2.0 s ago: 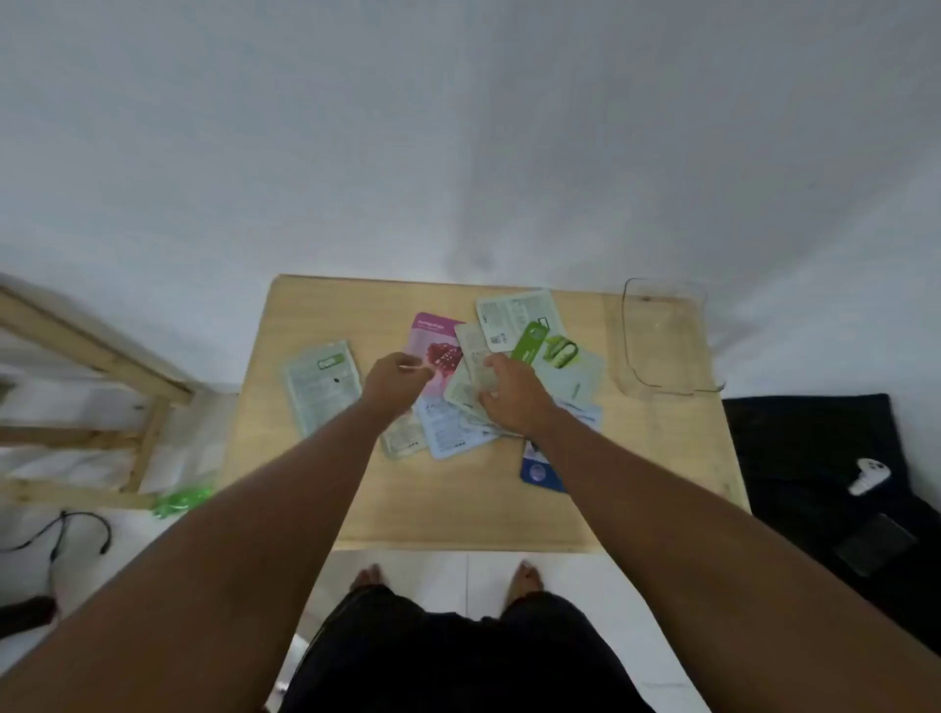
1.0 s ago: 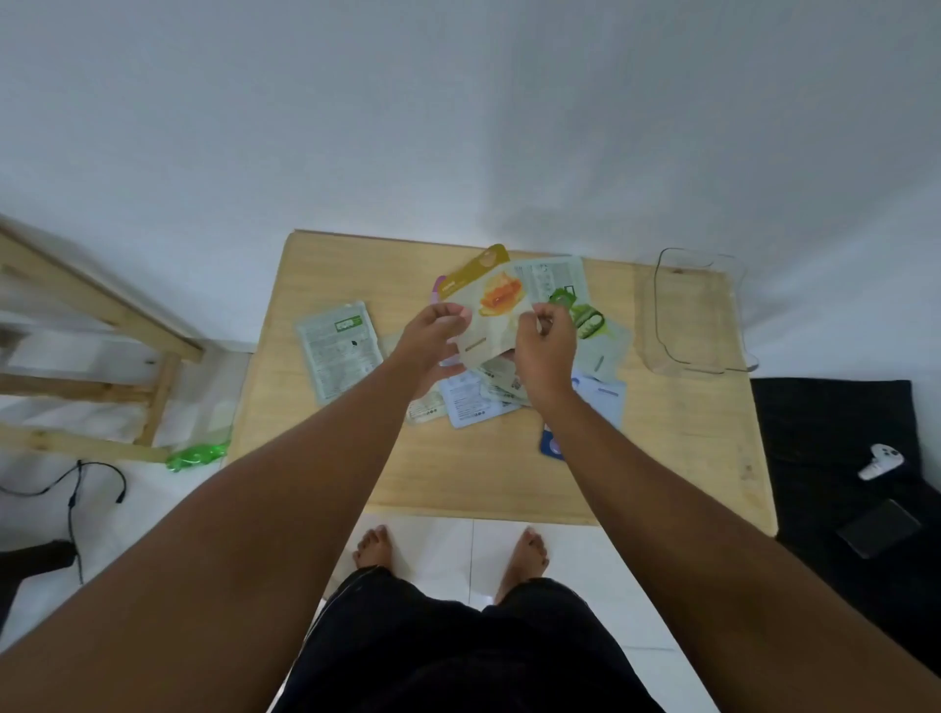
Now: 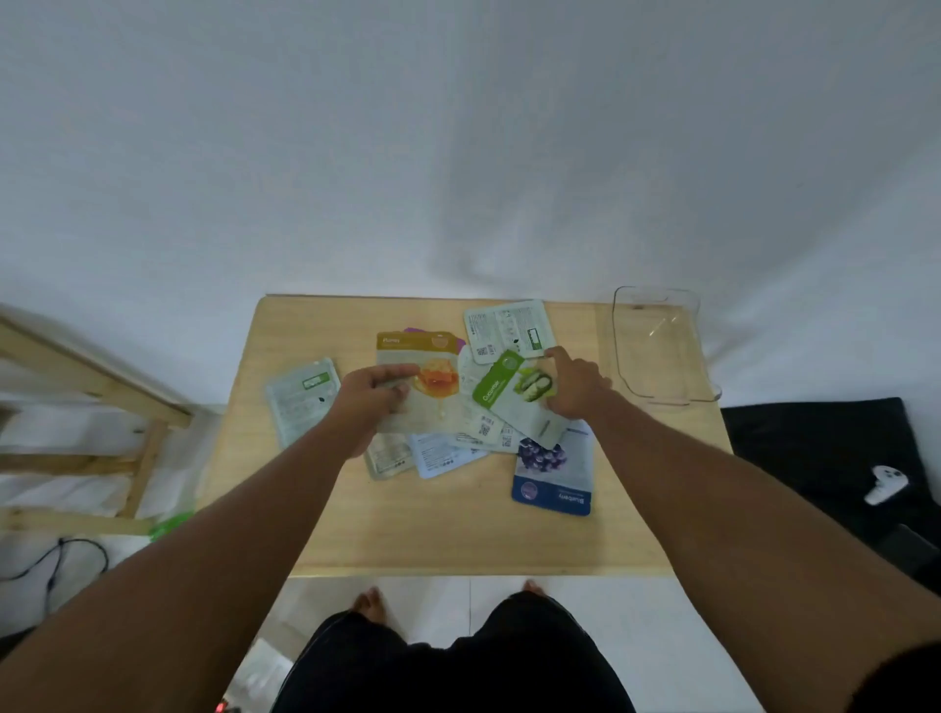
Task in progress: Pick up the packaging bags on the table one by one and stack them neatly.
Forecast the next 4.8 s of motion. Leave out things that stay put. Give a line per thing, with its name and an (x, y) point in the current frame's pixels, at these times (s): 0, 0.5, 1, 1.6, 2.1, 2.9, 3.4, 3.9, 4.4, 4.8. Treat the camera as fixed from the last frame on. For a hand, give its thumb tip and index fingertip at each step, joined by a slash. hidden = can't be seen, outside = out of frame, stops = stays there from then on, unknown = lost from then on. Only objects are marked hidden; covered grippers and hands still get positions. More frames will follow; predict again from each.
yellow honey mask packet: (418, 381) (409, 375) (380, 354) hidden hidden hidden hidden hidden hidden hidden
green cucumber mask packet: (523, 397) (514, 378) (432, 343) (423, 389) (420, 397) (410, 383) (351, 346) (331, 353) (360, 347) hidden
blue blueberry mask packet: (554, 465) (554, 465) (554, 465) (553, 470) (562, 473) (479, 375) (403, 372) (383, 378) (411, 374) (386, 402)
dark green olive mask packet: (485, 412) (485, 412) (485, 412) (485, 412) (485, 412) (485, 412) (485, 412) (478, 389) (465, 359) (419, 367)
left hand: (407, 389)/(418, 374) (401, 387)/(414, 368) (395, 366)/(397, 348) (412, 392)/(420, 367) (409, 401)/(417, 377) (418, 393)/(425, 376) (385, 387)/(396, 357) (375, 395)/(379, 364) (404, 381)/(410, 361) (410, 365)/(413, 360)
right hand: (543, 400)/(548, 358) (529, 375)/(534, 335) (463, 350)/(463, 325) (544, 474)/(517, 457) (560, 473)/(542, 436) (495, 351)/(489, 339) (502, 350)/(500, 346) (473, 419)/(489, 396) (476, 366)/(483, 334) (403, 409)/(420, 369)

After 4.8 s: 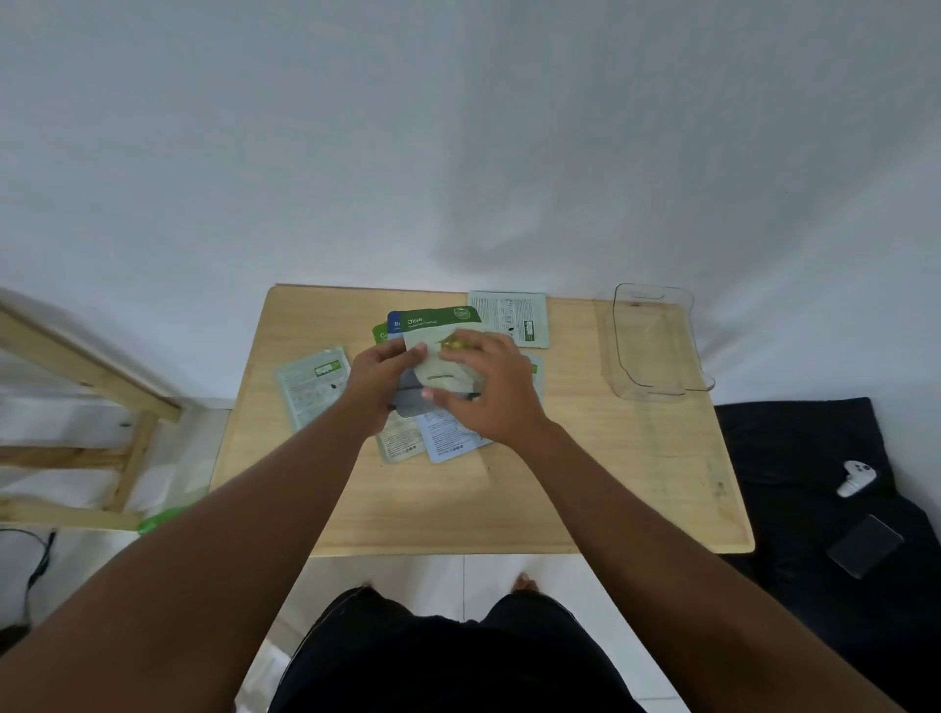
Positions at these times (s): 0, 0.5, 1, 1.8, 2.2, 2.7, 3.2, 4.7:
dark green olive mask packet: (443, 350) (423, 354) (420, 362) (424, 364) (329, 387) (253, 384) (359, 387) hidden
green aloe vera mask packet: (526, 379) (526, 379) (496, 393) (456, 326) (348, 341) (263, 330) (371, 331) hidden
pink pomegranate mask packet: (461, 351) (461, 351) (461, 351) (461, 351) (461, 351) (461, 351) (438, 353) (367, 330)
left hand: (429, 351)/(430, 347) (417, 346)/(406, 316) (400, 364)/(405, 345) (420, 348)/(429, 329) (382, 348)/(386, 311) (365, 335)/(372, 317) (336, 364)/(339, 344) (375, 340)/(375, 318)
right hand: (426, 390)/(439, 354) (444, 357)/(462, 347) (489, 411)/(512, 396) (436, 329)/(453, 310) (436, 328)/(436, 316) (451, 310)/(452, 330) (431, 383)/(456, 358) (446, 313)/(460, 307)

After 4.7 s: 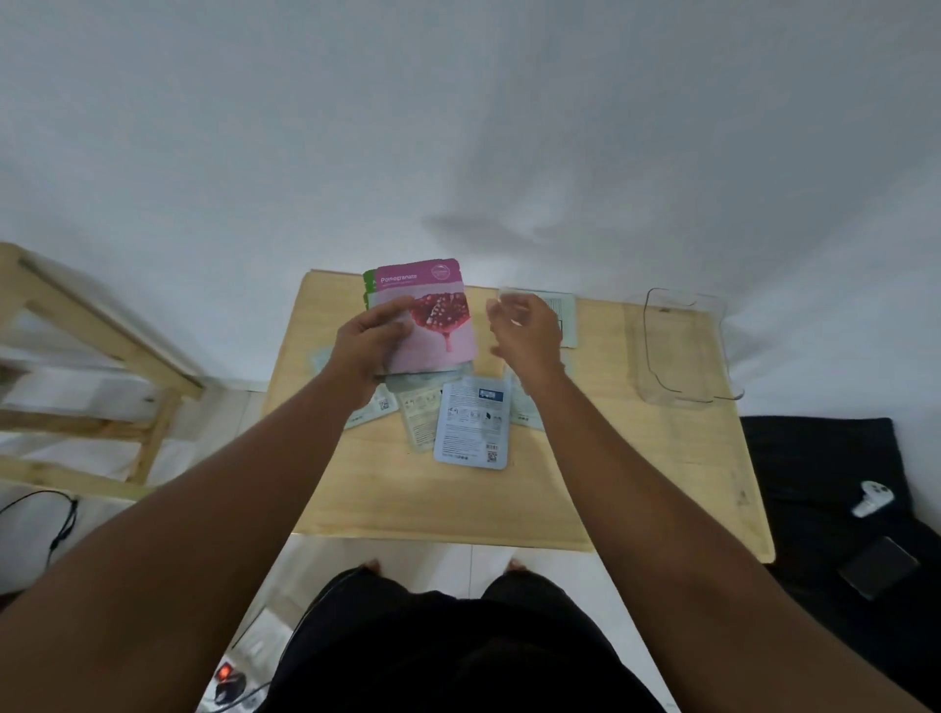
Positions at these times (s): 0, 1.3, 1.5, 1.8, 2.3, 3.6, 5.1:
pink pomegranate mask packet: (425, 316) (439, 353) (423, 350) (421, 325) hidden hidden hidden
blue blueberry mask packet: (473, 422) (456, 308) (455, 321) (462, 317) (457, 308) (424, 323) hidden
green cucumber mask packet: (528, 401) (528, 401) (528, 401) (528, 401) (528, 401) (473, 315) (353, 351)
left hand: (415, 328)/(415, 307) (433, 348)/(443, 321) (433, 337)/(442, 313) (438, 323)/(419, 274) (442, 325)/(445, 298) (431, 338)/(442, 304) (349, 360)/(349, 333)
right hand: (486, 306)/(499, 301) (438, 312)/(457, 311) (458, 300)/(469, 295) (471, 325)/(473, 309) (537, 322)/(550, 335) (453, 289)/(464, 280) (426, 429)/(465, 413)

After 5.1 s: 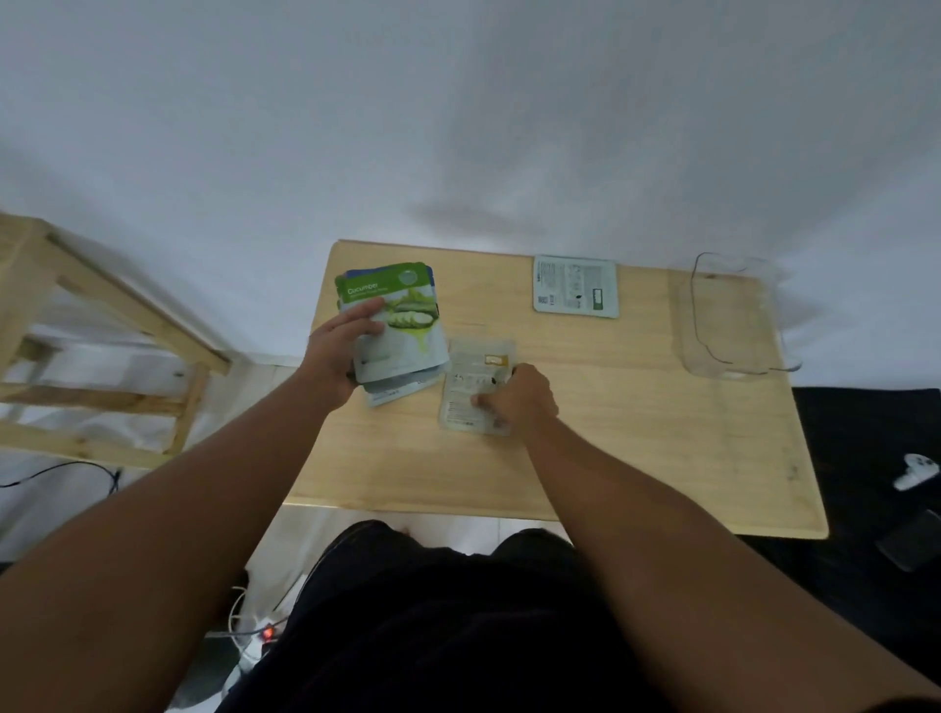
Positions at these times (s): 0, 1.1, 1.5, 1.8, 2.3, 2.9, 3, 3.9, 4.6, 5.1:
green cucumber mask packet: (393, 322) (464, 323) hidden hidden hidden hidden hidden hidden hidden hidden
yellow honey mask packet: (478, 385) (499, 268) (474, 251) (391, 259) (313, 327) (337, 324) (337, 330) (448, 262) (460, 202) (458, 249)
green aloe vera mask packet: (402, 352) (402, 352) (402, 352) (402, 352) (379, 355) (398, 362) (404, 361) (538, 249) (540, 237) (531, 274)
left hand: (388, 332)/(386, 304) (473, 290)/(484, 271) (449, 229)/(465, 240) (389, 274)/(381, 251) (315, 339)/(308, 317) (337, 337)/(329, 315) (336, 342)/(328, 319) (474, 285)/(475, 250) (490, 261)/(493, 229) (487, 302)/(485, 274)
right hand: (465, 402)/(503, 385) (515, 276)/(519, 263) (483, 270)/(491, 244) (483, 254)/(485, 269) (391, 385)/(409, 356) (416, 389)/(444, 365) (422, 388)/(439, 381) (478, 294)/(483, 284) (516, 266)/(517, 243) (582, 319)/(580, 300)

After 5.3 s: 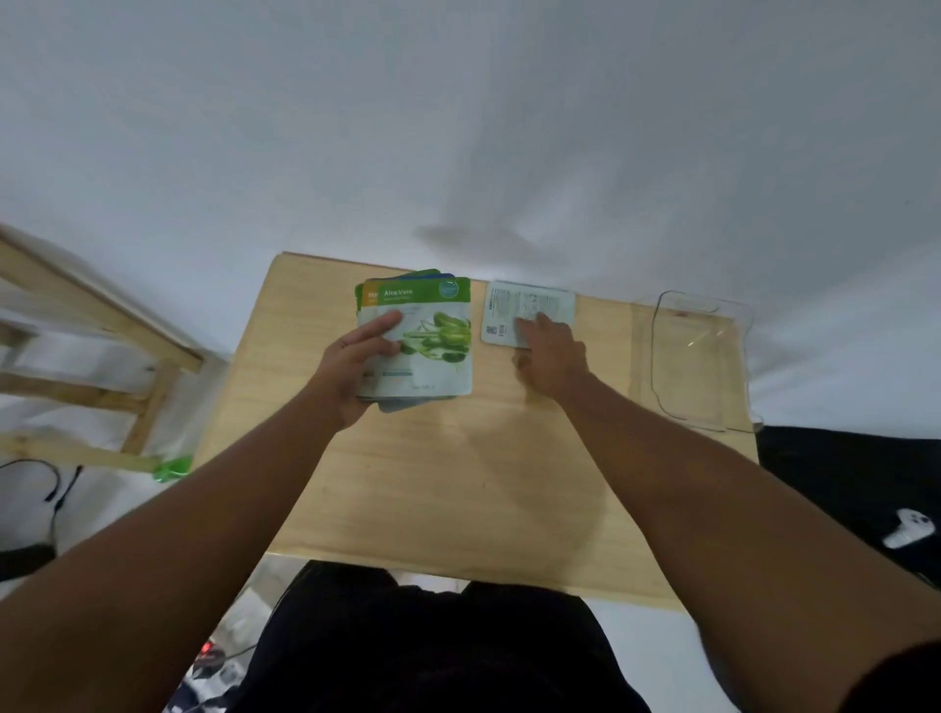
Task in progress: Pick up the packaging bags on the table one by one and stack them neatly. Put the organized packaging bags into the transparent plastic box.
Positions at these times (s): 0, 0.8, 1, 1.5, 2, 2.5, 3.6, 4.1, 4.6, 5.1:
yellow honey mask packet: (369, 294) (340, 297) (338, 306) (331, 293) hidden hidden hidden hidden hidden hidden
green aloe vera mask packet: (423, 338) (396, 347) (392, 357) (383, 342) (372, 311) hidden hidden hidden hidden hidden
dark green olive mask packet: (528, 315) (528, 336) (525, 339) (500, 316) (447, 339) (436, 316) (473, 369) (475, 369) (481, 362) (479, 362)
left hand: (403, 351)/(406, 318) (378, 361)/(382, 325) (373, 372)/(378, 335) (373, 355)/(373, 319) (405, 344)/(413, 315) (390, 318)/(387, 254) (417, 392)/(439, 403) (434, 385)/(458, 395) (438, 384)/(451, 388) (438, 381)/(455, 384)
right hand: (519, 356)/(520, 326) (541, 379)/(547, 377) (548, 382)/(544, 370) (519, 250)/(501, 263) (433, 276)/(431, 249) (447, 317)/(455, 299) (491, 398)/(489, 399) (496, 395)/(488, 393) (504, 390)/(497, 390) (501, 383)/(496, 383)

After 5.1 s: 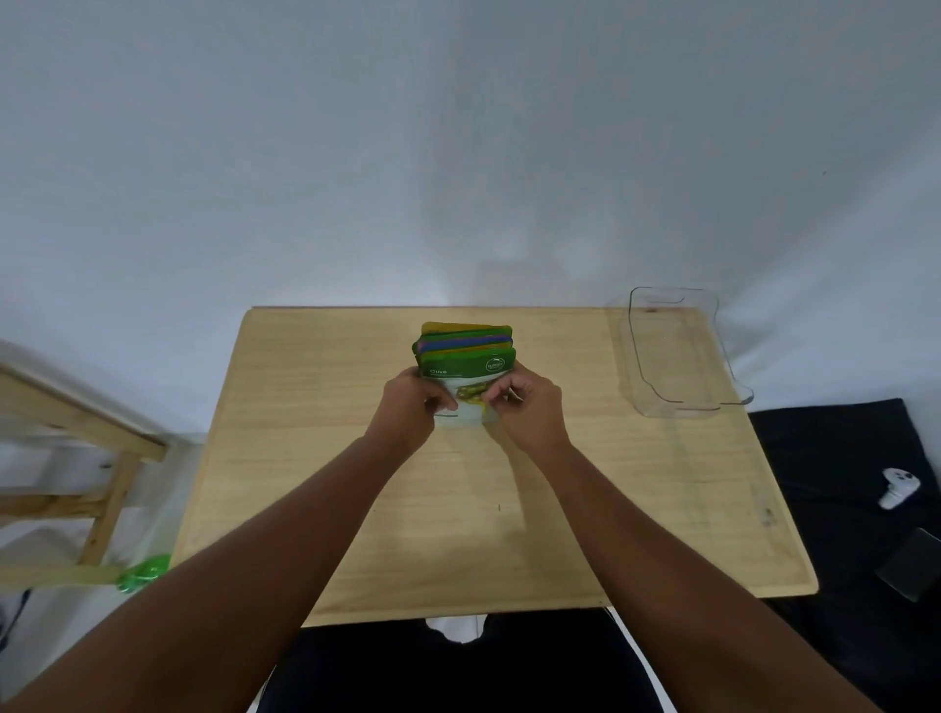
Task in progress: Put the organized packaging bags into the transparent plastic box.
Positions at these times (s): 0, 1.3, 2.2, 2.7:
dark green olive mask packet: (468, 387) (638, 264) (682, 348) (675, 354)
left hand: (433, 406)/(451, 406) (600, 283)/(619, 234) (675, 365)/(663, 321) (654, 384)/(650, 330)
right hand: (497, 397)/(492, 398) (665, 279)/(671, 242) (699, 356)/(695, 325) (688, 360)/(679, 349)

